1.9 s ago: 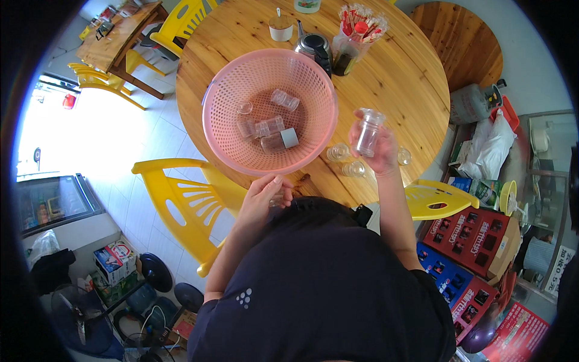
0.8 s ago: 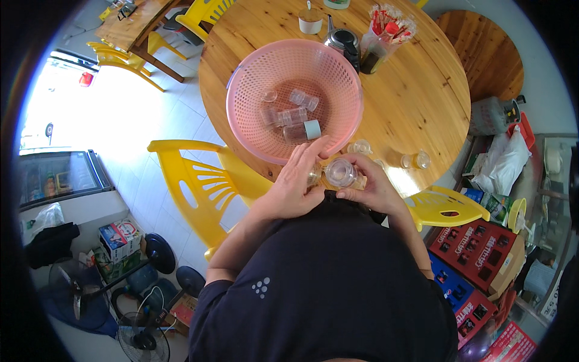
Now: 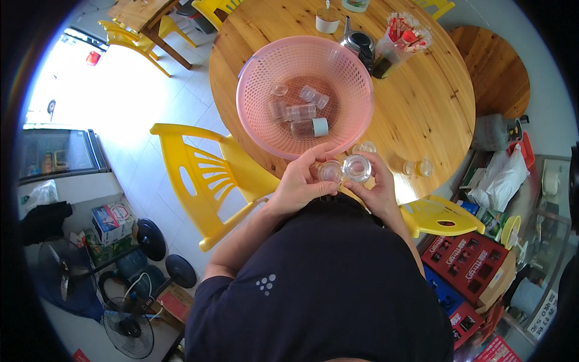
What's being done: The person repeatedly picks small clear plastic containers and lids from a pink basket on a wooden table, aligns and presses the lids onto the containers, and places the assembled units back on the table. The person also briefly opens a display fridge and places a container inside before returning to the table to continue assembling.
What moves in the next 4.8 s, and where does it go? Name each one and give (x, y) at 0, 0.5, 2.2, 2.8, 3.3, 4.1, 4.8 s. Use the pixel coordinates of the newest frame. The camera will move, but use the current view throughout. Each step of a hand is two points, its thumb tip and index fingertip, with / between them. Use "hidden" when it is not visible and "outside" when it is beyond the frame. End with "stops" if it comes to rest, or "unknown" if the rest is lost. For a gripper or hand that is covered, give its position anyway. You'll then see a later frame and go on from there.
clear plastic container: (357, 169) (354, 176) (348, 187) (403, 140) (391, 137) (396, 137) (396, 137)
clear plastic container: (365, 148) (365, 148) (365, 148) (365, 148) (365, 148) (378, 171) (359, 196)
small clear plastic lid: (330, 171) (310, 176) hidden (294, 181) (308, 182) (319, 186) (332, 190)
left hand: (336, 186)/(337, 152) (333, 186)/(328, 169) (346, 222)/(344, 155) (305, 163)/(309, 154) (315, 169)/(321, 167) (326, 172)/(330, 169) (348, 182)/(360, 165)
right hand: (343, 184)/(354, 156) (343, 191)/(350, 163) (334, 198)/(344, 158) (389, 142)/(397, 130) (384, 139)/(401, 127) (395, 159)/(383, 133) (365, 168)/(343, 173)

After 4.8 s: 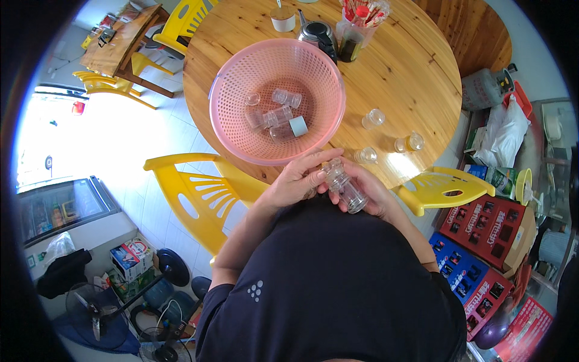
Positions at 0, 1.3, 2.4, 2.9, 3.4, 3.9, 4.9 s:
clear plastic container: (346, 187) (333, 222) (353, 204) (354, 198) (337, 183) (327, 186) (325, 185)
small clear plastic lid: (312, 188) hidden (269, 138) (265, 133) (261, 128) stops
small clear plastic lid: hidden hidden hidden (253, 118) (281, 163) (289, 182) (306, 172)
left hand: (328, 176)/(339, 156) (338, 229)/(336, 212) (267, 135)/(266, 132) (262, 118)/(257, 115) (270, 143)/(285, 152) (284, 159)/(291, 167) (282, 166)/(311, 136)
right hand: (344, 159)/(324, 168) (346, 218)/(323, 194) (355, 208)/(357, 201) (346, 200)/(339, 182) (336, 196)/(330, 162) (327, 191)/(322, 165) (324, 168)/(314, 153)

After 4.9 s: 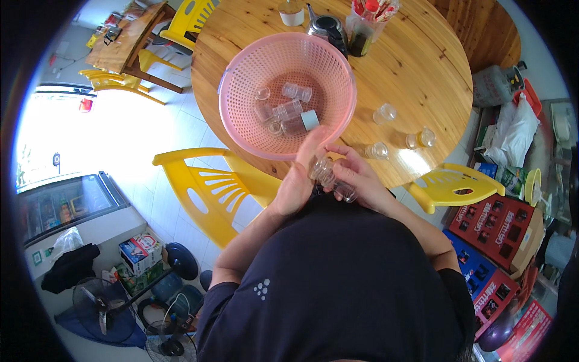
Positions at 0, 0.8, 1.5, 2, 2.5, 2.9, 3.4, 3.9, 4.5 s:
clear plastic container: (336, 181) (373, 181) (431, 192) (408, 154) (417, 181) (417, 170) (367, 161) (351, 162) (350, 175)
pink plastic basket: (288, 97) (288, 97) (281, 96) (266, 94) stops
small clear plastic lid: hidden hidden hidden (373, 65) (371, 85) (370, 103) (398, 131) (361, 158) (358, 163)
left hand: (293, 161)/(322, 131) (313, 151)/(316, 144) (340, 144)/(334, 123) (318, 148)/(316, 135) (339, 84)/(328, 68) (347, 111)/(341, 110) (346, 135)/(361, 142) (336, 138)/(353, 139) (330, 165)/(341, 147)
right hand: (335, 163)/(325, 148) (377, 162)/(365, 154) (426, 190)/(423, 172) (404, 164)/(398, 143) (408, 186)/(409, 164) (408, 178)/(408, 156) (359, 177)/(365, 137) (336, 182)/(350, 125) (338, 179)/(338, 135)

